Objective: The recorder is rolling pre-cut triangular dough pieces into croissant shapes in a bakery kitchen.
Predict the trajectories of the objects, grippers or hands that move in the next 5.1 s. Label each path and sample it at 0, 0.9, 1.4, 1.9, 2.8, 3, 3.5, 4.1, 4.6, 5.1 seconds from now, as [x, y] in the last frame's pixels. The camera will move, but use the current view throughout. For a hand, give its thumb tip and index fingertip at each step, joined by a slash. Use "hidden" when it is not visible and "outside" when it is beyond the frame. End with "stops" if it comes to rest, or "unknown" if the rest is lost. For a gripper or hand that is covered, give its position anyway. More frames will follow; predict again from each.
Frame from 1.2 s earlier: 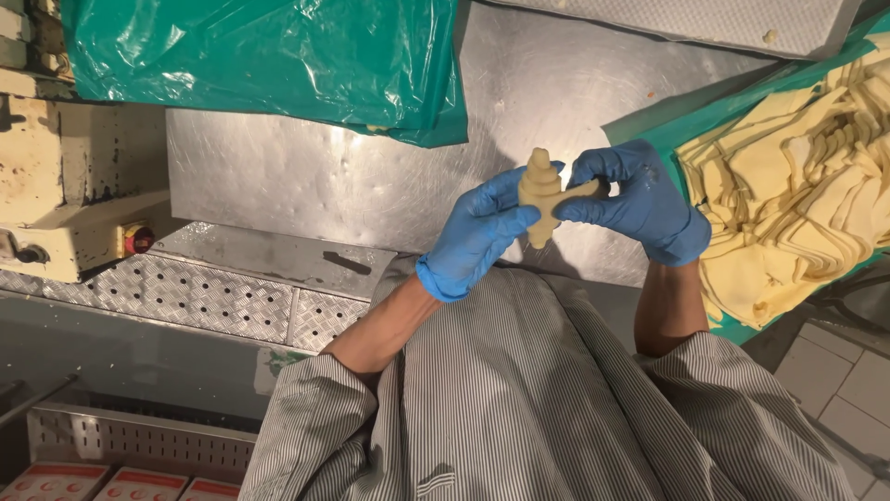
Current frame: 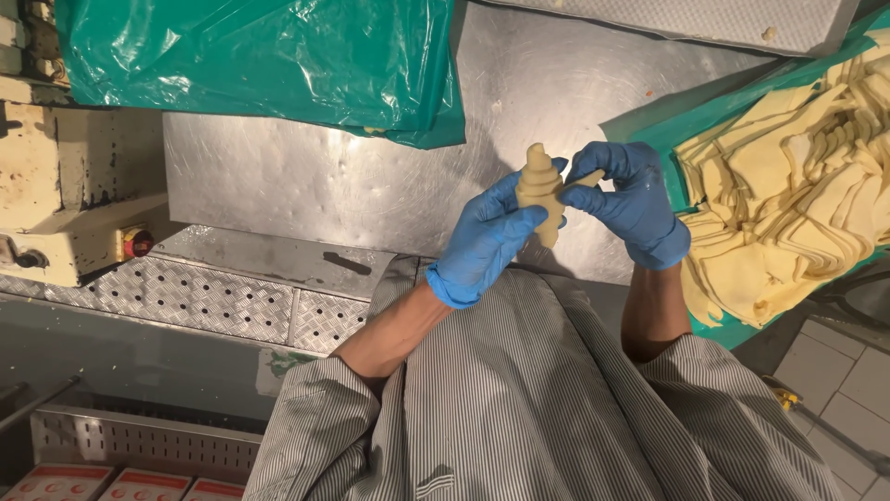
rolled dough croissant: [540, 192] [547, 189] outside outside hidden hidden hidden hidden hidden hidden
flat dough triangle: hidden hidden hidden hidden hidden hidden hidden [811, 10] [534, 98] [511, 160]
left hand: [534, 217]/[545, 173] [536, 214]/[542, 165] outside outside [523, 144]/[524, 135] [521, 145]/[519, 140] [515, 150]/[515, 147] [525, 161]/[534, 147] [494, 153]/[513, 144] [498, 195]/[500, 187]
right hand: [563, 201]/[579, 182] [569, 168]/[575, 167] [619, 84]/[683, 27] outside outside outside unknown

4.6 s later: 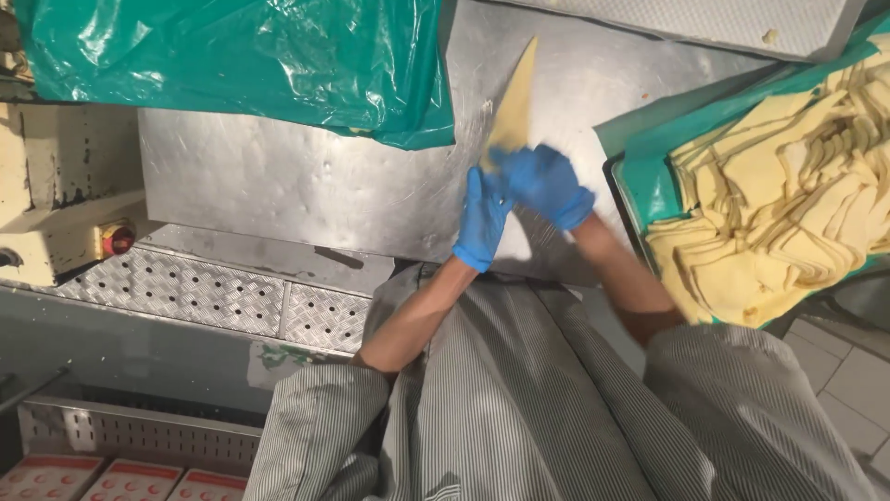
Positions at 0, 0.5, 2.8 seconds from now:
flat dough triangle: [510, 118] [491, 179] [509, 144]
left hand: [473, 173]/[493, 161] [479, 213]/[482, 205] [525, 266]/[518, 215]
right hand: [496, 178]/[493, 158] [512, 160]/[485, 166] [561, 48]/[565, 22]

